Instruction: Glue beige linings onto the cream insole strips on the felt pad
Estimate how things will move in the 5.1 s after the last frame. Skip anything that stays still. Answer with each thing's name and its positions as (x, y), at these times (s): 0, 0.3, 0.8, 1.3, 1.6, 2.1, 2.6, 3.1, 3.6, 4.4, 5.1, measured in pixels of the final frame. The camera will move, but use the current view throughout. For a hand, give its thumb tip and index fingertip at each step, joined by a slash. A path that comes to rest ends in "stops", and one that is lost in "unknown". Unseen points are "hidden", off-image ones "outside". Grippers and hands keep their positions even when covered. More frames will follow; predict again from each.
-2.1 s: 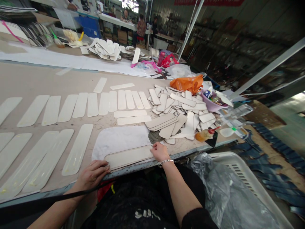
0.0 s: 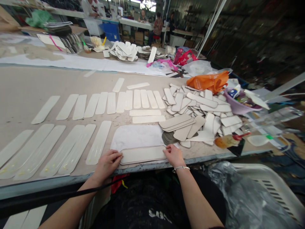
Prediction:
cream insole strip: (143, 155) (144, 153) (147, 153) (147, 155) (143, 159) (153, 159) (153, 159) (153, 159) (153, 159) (147, 161) (146, 177)
beige lining with dark back: (143, 162) (143, 162) (143, 162) (143, 162) (143, 162) (143, 162) (143, 162) (143, 162) (143, 162) (146, 163) (148, 168)
left hand: (122, 156)/(122, 156) (122, 155)/(122, 156) (122, 154)/(121, 151) (122, 156)/(125, 152) (123, 157)/(125, 152) (122, 157)/(124, 152) (114, 151)/(113, 144) (140, 170)/(146, 157) (130, 170)/(136, 159) (127, 166)/(132, 153) (125, 154)/(127, 153)
right hand: (165, 150)/(166, 150) (165, 150)/(166, 149) (165, 151)/(166, 149) (167, 150)/(169, 148) (151, 155)/(156, 143) (148, 166)/(154, 149) (154, 164)/(160, 148) (153, 164)/(160, 149) (138, 168)/(144, 149) (162, 154)/(167, 145) (178, 151)/(171, 149)

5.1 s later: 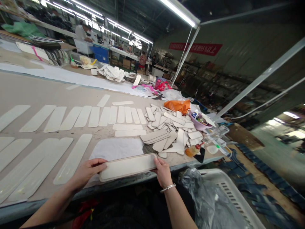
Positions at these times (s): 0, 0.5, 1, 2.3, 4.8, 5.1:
cream insole strip: (129, 167) (137, 166) (132, 171) hidden hidden hidden
beige lining with dark back: (129, 174) (131, 176) (122, 185) (171, 127) stops
beige lining with dark back: hidden hidden hidden (163, 142) (121, 169) (121, 169)
right hand: (155, 158)/(150, 158) (163, 155)/(164, 147) (150, 167)/(148, 155) (163, 149)/(161, 148) (106, 210)/(100, 209) (88, 213)/(80, 211)

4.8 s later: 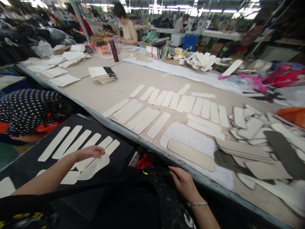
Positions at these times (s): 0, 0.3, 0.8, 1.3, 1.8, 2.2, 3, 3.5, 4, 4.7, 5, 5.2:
cream insole strip: (93, 167) (95, 160) (101, 164) (100, 163) (102, 163) (105, 165) (168, 164) (179, 169) (213, 171) (220, 165) (207, 154) (203, 152)
left hand: (100, 156)/(101, 158) (105, 147)/(103, 147) (118, 157)/(118, 157) (121, 156)/(122, 156) (115, 155)/(116, 157) (117, 154)/(116, 157) (114, 151)/(118, 152) (140, 153)/(144, 143) (162, 155)/(165, 156) (173, 148)/(168, 148) (172, 141)/(167, 144) (171, 141)/(167, 143)
right hand: (172, 173)/(168, 168) (165, 164)/(161, 158) (127, 160)/(128, 159) (127, 160)/(125, 162) (130, 164)/(128, 166) (138, 164)/(135, 166) (196, 180)/(206, 168) (209, 182)/(212, 181) (229, 193)/(228, 192) (224, 180)/(219, 179) (215, 165)/(218, 164) (214, 162)/(216, 165)

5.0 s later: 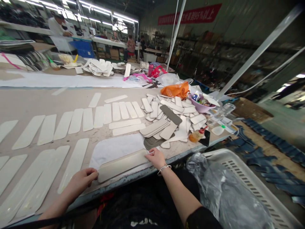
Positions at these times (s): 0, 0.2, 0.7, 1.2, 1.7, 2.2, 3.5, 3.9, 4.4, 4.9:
left hand: (98, 173)/(96, 179) (100, 171)/(97, 178) (100, 170)/(99, 176) (98, 171)/(98, 171) (98, 182)/(103, 175) (100, 182)/(104, 176) (100, 182)/(103, 176) (97, 181)/(101, 175) (139, 174)/(137, 156) (114, 178)/(112, 161)
right hand: (146, 156)/(148, 153) (145, 154)/(148, 154) (145, 154)/(148, 154) (145, 154)/(148, 154) (145, 154)/(148, 154) (145, 154)/(147, 154) (111, 183)/(113, 163) (136, 165)/(138, 150) (136, 165)/(138, 152) (133, 166)/(137, 150)

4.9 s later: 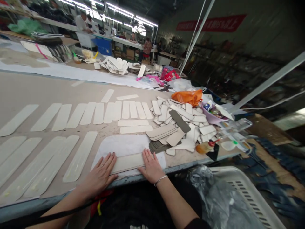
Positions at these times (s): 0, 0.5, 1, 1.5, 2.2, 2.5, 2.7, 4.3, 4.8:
cream insole strip: (129, 162) (129, 162) (129, 162) (135, 162) (199, 107) hidden hidden hidden hidden
beige lining with dark back: (130, 169) (130, 169) (130, 169) (136, 169) hidden hidden hidden hidden hidden
cream insole strip: (81, 156) (81, 156) (81, 156) (81, 156) (81, 156) (81, 156) (81, 156) (91, 151) (123, 172)
beige lining with dark back: (175, 137) (175, 137) (175, 137) (175, 137) (175, 137) (177, 136) (179, 135) (129, 167) (129, 170)
left hand: (116, 176)/(117, 158) (116, 176)/(117, 159) (119, 173)/(121, 158) (127, 175)/(131, 162) (121, 172)/(126, 162) (122, 172)/(126, 162) (121, 172)/(126, 163) (70, 178)/(70, 173) (95, 168)/(96, 168)
right hand: (137, 168)/(143, 152) (136, 170)/(140, 154) (143, 167)/(148, 152) (149, 158)/(153, 150) (181, 137)/(188, 130) (171, 149)/(169, 143) (175, 142)/(171, 140) (151, 164)/(151, 156) (145, 157)/(142, 156)

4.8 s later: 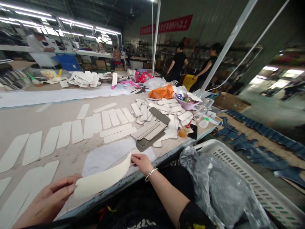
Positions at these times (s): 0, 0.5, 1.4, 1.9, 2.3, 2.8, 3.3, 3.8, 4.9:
cream insole strip: (109, 176) (117, 169) (118, 168) (118, 167) (117, 167) stops
left hand: (76, 182)/(79, 183) (95, 179)/(93, 185) (97, 179)/(94, 188) (97, 180)/(93, 186) (92, 193)/(96, 186) (94, 192)/(97, 186) (94, 192)/(98, 185) (94, 193)/(98, 186) (84, 190)/(87, 185)
right hand: (130, 156)/(127, 157) (139, 154)/(141, 152) (138, 153)/(141, 153) (138, 154)/(140, 153) (138, 154)/(141, 154) (137, 154)/(140, 153) (137, 154)/(139, 154) (137, 155)/(140, 155) (129, 166)/(129, 153)

